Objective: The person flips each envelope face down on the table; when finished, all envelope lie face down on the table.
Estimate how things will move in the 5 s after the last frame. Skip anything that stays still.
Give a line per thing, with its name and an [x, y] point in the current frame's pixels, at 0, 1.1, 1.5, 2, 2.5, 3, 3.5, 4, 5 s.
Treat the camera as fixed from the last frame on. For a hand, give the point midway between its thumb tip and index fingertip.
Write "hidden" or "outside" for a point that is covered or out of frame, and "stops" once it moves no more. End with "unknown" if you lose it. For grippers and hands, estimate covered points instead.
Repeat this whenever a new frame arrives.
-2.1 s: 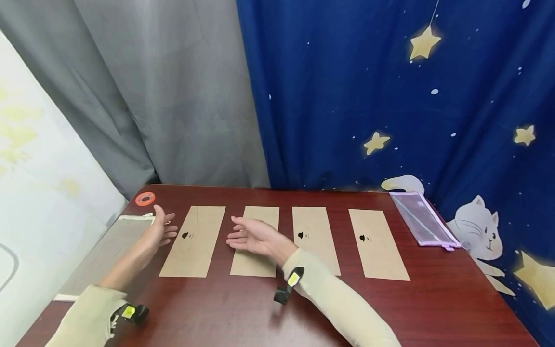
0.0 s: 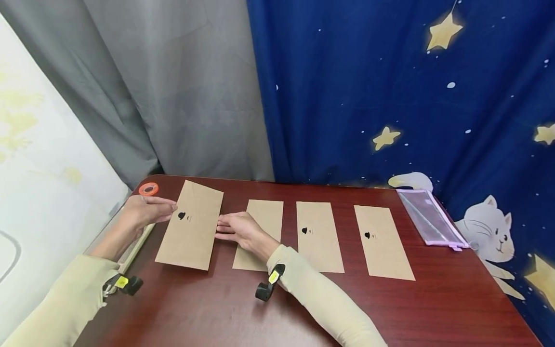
brown paper envelope: [192, 225] [189, 217] [189, 207] [186, 209] [179, 208] [189, 214] [195, 228] [196, 231] [199, 232]
left hand: [172, 208] [169, 200] [174, 193] [177, 217] [154, 206] [166, 209] [174, 219] [173, 223] [223, 222]
right hand: [211, 220] [165, 232] [175, 233] [179, 224] [194, 196] [205, 207] [213, 234] [214, 232] [266, 205]

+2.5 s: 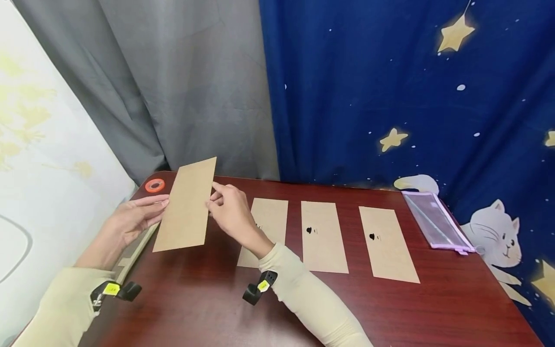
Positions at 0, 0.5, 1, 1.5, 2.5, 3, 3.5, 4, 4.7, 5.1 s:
brown paper envelope: [186, 205] [195, 211] [201, 225] [201, 228] stops
brown paper envelope: [265, 232] [265, 232] [265, 232] [265, 232] [265, 232] [265, 232] [265, 232] [264, 234] [263, 217] [263, 215]
left hand: [161, 202] [173, 206] [180, 216] [179, 219] [228, 219] [231, 218] [235, 215] [240, 217] [236, 207] [237, 206]
right hand: [201, 194] [211, 204] [219, 231] [219, 229] [271, 204] [282, 213] [282, 214] [278, 219] [279, 209] [279, 206]

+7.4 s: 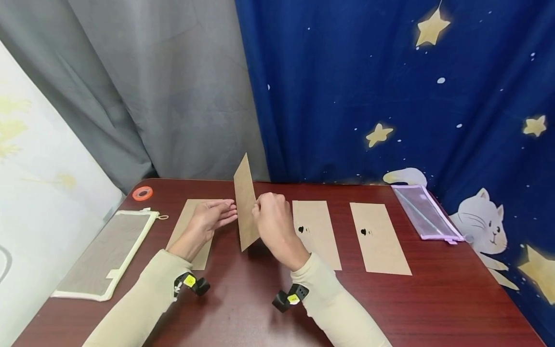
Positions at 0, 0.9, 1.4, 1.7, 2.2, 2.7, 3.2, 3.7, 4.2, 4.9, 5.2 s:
brown paper envelope: [246, 202] [246, 212] [248, 230] stops
brown paper envelope: [315, 234] [315, 234] [315, 234] [315, 234] [315, 234] [315, 234] [315, 234] [315, 234] [315, 230] [312, 218] [310, 219]
left hand: [227, 203] [221, 207] [225, 225] [226, 226] [226, 228] [252, 221] [285, 218] [286, 218] [286, 215] [286, 206] [288, 201]
right hand: [250, 208] [263, 208] [264, 225] [264, 231] [266, 239] [288, 219] [329, 221] [330, 221] [329, 223] [327, 214] [321, 221]

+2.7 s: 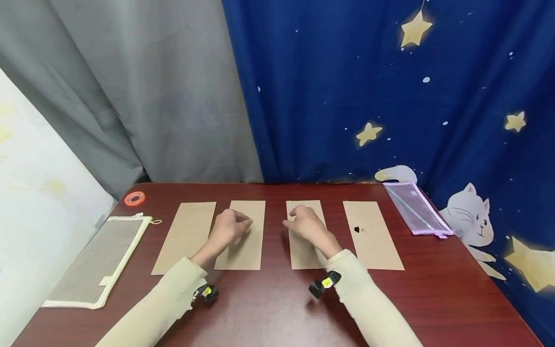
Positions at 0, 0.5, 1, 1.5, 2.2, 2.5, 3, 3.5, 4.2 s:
brown paper envelope: [308, 234] [308, 234] [308, 234] [308, 229] [305, 217] [303, 218] [300, 207] [302, 201] [296, 202]
left hand: [246, 223] [279, 219] [280, 219] [280, 215] [279, 206] [281, 201] [276, 196] [282, 193] [278, 213]
right hand: [282, 219] [322, 220] [323, 220] [323, 221] [320, 213] [314, 220] [306, 205] [287, 220] [305, 206]

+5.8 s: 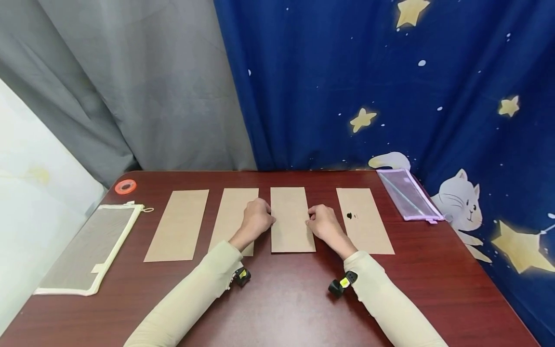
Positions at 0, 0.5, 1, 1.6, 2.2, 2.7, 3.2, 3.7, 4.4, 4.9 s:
brown paper envelope: [363, 221] [363, 221] [363, 221] [362, 219] [366, 213] [371, 202] [361, 201] [354, 189] [361, 197] [364, 199]
left hand: [263, 220] [278, 215] [327, 212] [337, 211] [342, 212] [348, 199] [346, 196] [349, 191] [343, 205] [338, 200]
right hand: [302, 220] [313, 210] [373, 205] [375, 214] [376, 214] [383, 204] [378, 204] [359, 213] [374, 204] [381, 201]

